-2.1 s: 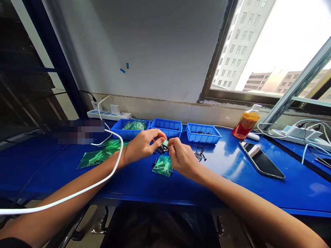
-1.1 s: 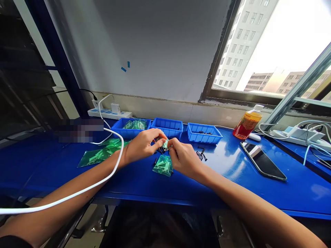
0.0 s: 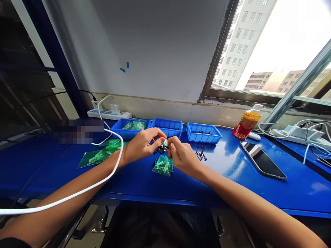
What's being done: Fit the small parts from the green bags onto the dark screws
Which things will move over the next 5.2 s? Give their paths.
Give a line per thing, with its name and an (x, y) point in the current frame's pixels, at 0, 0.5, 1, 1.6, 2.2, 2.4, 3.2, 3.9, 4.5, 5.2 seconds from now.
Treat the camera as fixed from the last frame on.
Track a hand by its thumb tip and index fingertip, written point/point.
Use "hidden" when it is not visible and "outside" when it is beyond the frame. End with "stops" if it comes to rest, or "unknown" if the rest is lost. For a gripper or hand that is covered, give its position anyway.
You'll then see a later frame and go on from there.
small green parts bag: (165, 142) (165, 136) (167, 133) (166, 137) (152, 129) (130, 117) (132, 121) (133, 125) stops
left hand: (165, 139)/(166, 141) (162, 138)/(167, 132) (162, 134)/(161, 129) (158, 139)/(163, 143) (152, 126)/(149, 130) (128, 114)/(127, 114) (147, 125)/(146, 126) (151, 152)/(153, 154) (162, 149)/(161, 149) (162, 143)/(162, 142)
right hand: (171, 148)/(165, 148) (171, 145)/(166, 146) (171, 143)/(166, 142) (171, 140)/(173, 139) (169, 148)/(163, 149) (167, 148)/(162, 149) (158, 170)/(159, 145) (161, 165)/(161, 151) (166, 151)/(163, 149) (174, 139)/(171, 144)

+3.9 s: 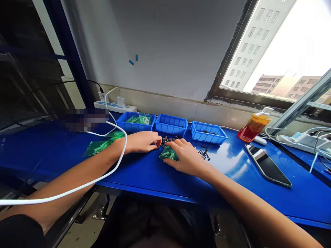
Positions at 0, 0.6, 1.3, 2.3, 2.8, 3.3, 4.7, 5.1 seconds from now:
left hand: (155, 146)/(156, 149) (166, 145)/(165, 145) (167, 139)/(167, 138) (166, 141)/(166, 141) (165, 142)/(168, 143) (166, 143)/(167, 145) (170, 147)/(162, 148) (168, 144)/(162, 144)
right hand: (164, 161)/(164, 147) (170, 147)/(167, 145) (179, 136)/(175, 140) (172, 143)/(171, 142) (175, 143)/(172, 144) (173, 143)/(169, 145) (175, 143)/(173, 147) (174, 143)/(172, 147)

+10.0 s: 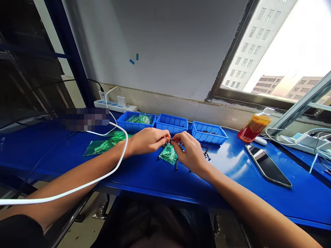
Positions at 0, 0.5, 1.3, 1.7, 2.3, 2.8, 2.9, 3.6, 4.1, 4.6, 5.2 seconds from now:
left hand: (168, 140)/(167, 144) (169, 143)/(170, 145) (169, 142)/(170, 144) (168, 142)/(170, 145) (169, 146)/(170, 150) (169, 144)/(168, 148) (168, 144)/(168, 149) (168, 144)/(168, 148) (167, 145)/(168, 148) (166, 141)/(167, 145) (165, 135)/(165, 134)
right hand: (173, 142)/(172, 143) (173, 141)/(172, 143) (172, 141)/(175, 150) (174, 140)/(177, 151) (168, 147)/(175, 156) (170, 148)/(173, 155) (169, 150)/(173, 156) (169, 151)/(173, 158) (172, 142)/(177, 154) (172, 143)/(170, 141) (185, 125)/(190, 117)

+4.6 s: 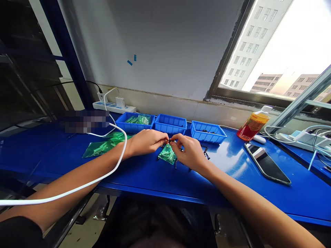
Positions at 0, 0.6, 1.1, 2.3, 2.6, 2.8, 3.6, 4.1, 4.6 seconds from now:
large green parts bags: (102, 146) (102, 146) (102, 146) (102, 146) (102, 146) (102, 146) (102, 146) (117, 143) (135, 158)
small green parts bag: hidden hidden (139, 143) (139, 143) (139, 143) (139, 143) (139, 143) (139, 143) (154, 162)
pile of dark screws: (205, 153) (205, 153) (205, 153) (205, 153) (205, 153) (205, 153) (205, 153) (205, 153) (192, 155)
left hand: (164, 141)/(166, 145) (164, 135)/(164, 134) (157, 127)/(157, 126) (154, 132)/(155, 121) (159, 129)/(159, 121) (161, 128)/(161, 119) (154, 132)/(156, 126) (126, 142)/(127, 133) (140, 171)/(144, 156)
right hand: (171, 143)/(169, 141) (184, 125)/(188, 117) (184, 135)/(180, 134) (186, 130)/(183, 129) (188, 131)/(186, 127) (189, 132)/(189, 124) (188, 135)/(182, 132) (195, 137)/(195, 134) (194, 158)/(193, 146)

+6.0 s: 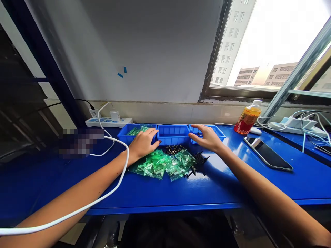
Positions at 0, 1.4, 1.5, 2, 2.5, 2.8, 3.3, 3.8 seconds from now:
left hand: (158, 140)/(159, 131) (171, 152)/(171, 153) (171, 153)/(171, 153) (176, 147)/(176, 144) (177, 147)/(180, 142) (178, 149)/(179, 143) (177, 145)/(178, 147) (177, 144)/(176, 149)
right hand: (187, 135)/(187, 127) (184, 142)/(182, 144) (185, 142)/(182, 144) (181, 150)/(179, 151) (181, 147)/(180, 149) (182, 146)/(181, 147) stops

